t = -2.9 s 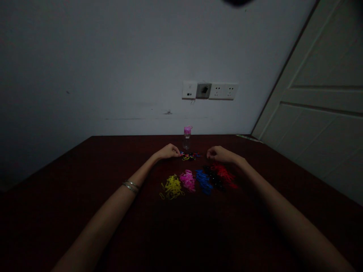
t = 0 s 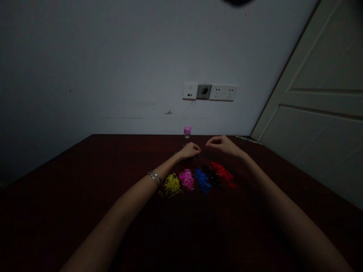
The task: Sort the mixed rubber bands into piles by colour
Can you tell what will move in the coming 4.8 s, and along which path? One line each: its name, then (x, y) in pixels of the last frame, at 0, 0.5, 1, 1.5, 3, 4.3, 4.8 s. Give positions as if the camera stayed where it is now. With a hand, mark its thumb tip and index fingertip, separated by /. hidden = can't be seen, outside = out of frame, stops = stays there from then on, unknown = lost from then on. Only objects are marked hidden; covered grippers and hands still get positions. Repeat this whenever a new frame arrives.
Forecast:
yellow rubber band: hidden (188, 161) (175, 171) hidden hidden hidden hidden
blue rubber band: hidden hidden hidden hidden hidden (177, 158) (199, 170)
left hand: (200, 152)/(201, 153) (176, 148)/(177, 149) (178, 153)/(177, 153) (176, 156)/(177, 156) (186, 155)/(185, 156) (174, 160)/(176, 161) (196, 171)/(199, 172)
right hand: (208, 145)/(207, 147) (190, 162)/(189, 164) (180, 171)/(174, 167) (200, 150)/(197, 151) (194, 158)/(190, 154) (217, 159)/(212, 159) (204, 159)/(202, 157)

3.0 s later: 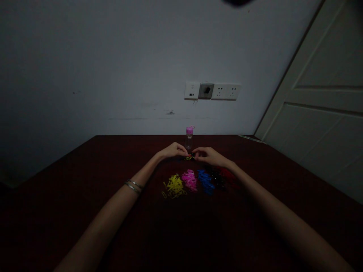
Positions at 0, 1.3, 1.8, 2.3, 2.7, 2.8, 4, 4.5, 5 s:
blue rubber band: hidden (179, 158) (202, 171) hidden hidden hidden hidden hidden hidden
left hand: (188, 155)/(188, 156) (177, 160)/(179, 162) (199, 172)/(202, 172) (185, 152)/(185, 154) (178, 150)/(178, 152) (178, 151)/(178, 153) (187, 159)/(188, 160) (192, 159)/(194, 160) (181, 160)/(184, 158)
right hand: (196, 159)/(192, 155) (220, 159)/(215, 159) (207, 159)/(204, 157) (205, 157)/(204, 157) (208, 154)/(208, 155) (210, 153)/(209, 154) (203, 157)/(201, 155) (202, 159)/(200, 160) (209, 160)/(206, 160)

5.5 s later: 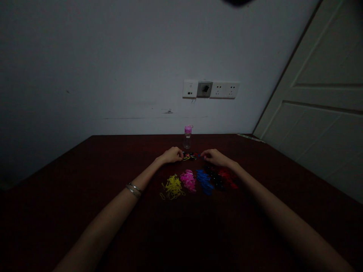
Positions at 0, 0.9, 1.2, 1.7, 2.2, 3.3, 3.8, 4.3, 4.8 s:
blue rubber band: (201, 156) (199, 168) hidden hidden hidden hidden hidden hidden hidden
yellow rubber band: hidden hidden hidden hidden hidden (179, 164) (173, 165) (174, 168) (168, 172)
left hand: (181, 159)/(182, 160) (176, 155)/(178, 157) (175, 156)/(177, 157) (186, 155)/(185, 155) (196, 157)/(196, 156) (177, 164)/(177, 165) (174, 163)/(171, 165) (174, 167)/(176, 167) (175, 165)/(173, 168)
right hand: (206, 159)/(201, 157) (203, 166)/(195, 165) (204, 164)/(195, 164) (210, 153)/(205, 152) (210, 153)/(205, 152) (201, 158)/(199, 157) (202, 157)/(200, 159) (203, 157)/(200, 156) (206, 166)/(199, 165)

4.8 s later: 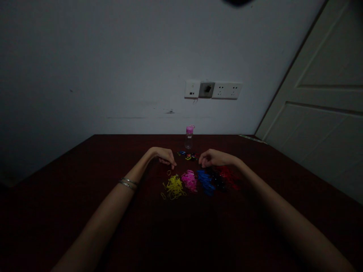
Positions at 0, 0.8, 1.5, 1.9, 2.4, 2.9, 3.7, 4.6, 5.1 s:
black rubber band: hidden hidden hidden hidden hidden hidden (198, 151) (212, 158) (215, 163)
left hand: (176, 165)/(173, 168) (175, 154)/(176, 155) (174, 161)/(172, 164) (178, 154)/(176, 157) (178, 154)/(176, 158) (177, 153)/(176, 157) stops
right hand: (207, 166)/(200, 166) (206, 159)/(201, 160) (198, 160)/(194, 157) (197, 159)/(197, 159) (198, 158)/(197, 158) (208, 162)/(203, 161) (202, 154)/(198, 152) (219, 157)/(213, 158) (218, 166)/(214, 162)

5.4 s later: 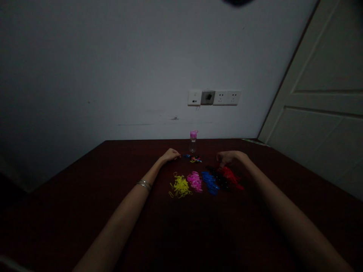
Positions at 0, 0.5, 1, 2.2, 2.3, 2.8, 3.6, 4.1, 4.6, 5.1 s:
blue rubber band: hidden hidden (186, 156) (188, 155) (190, 156) (197, 158) (207, 156) (206, 162) (204, 168) hidden
left hand: (181, 155)/(181, 158) (182, 154)/(182, 154) (183, 157)/(184, 156) (187, 154)/(188, 154) (190, 155)/(190, 156) (195, 157)/(195, 159) (204, 166)/(206, 167) (192, 155)/(192, 155) (192, 164)/(191, 162) (189, 161)/(190, 163)

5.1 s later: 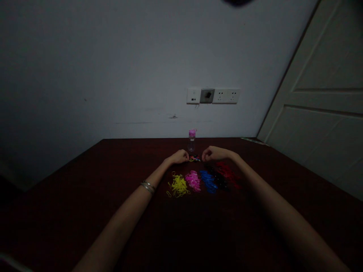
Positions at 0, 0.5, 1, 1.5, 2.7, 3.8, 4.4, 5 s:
yellow rubber band: (189, 160) (180, 164) (180, 172) stops
black rubber band: hidden hidden hidden hidden hidden (198, 156) (206, 154) (216, 159)
left hand: (187, 160)/(189, 162) (178, 163)/(179, 163) (176, 165)/(176, 166) (179, 159)/(178, 161) (182, 155)/(183, 155) (194, 155)/(192, 159) (190, 155)/(189, 156) (191, 161)/(190, 160)
right hand: (209, 160)/(204, 162) (197, 160)/(193, 160) (195, 160)/(194, 160) (194, 158)/(193, 159) (207, 154)/(203, 155) (202, 158)/(198, 158) (212, 154)/(207, 153) (221, 160)/(216, 158)

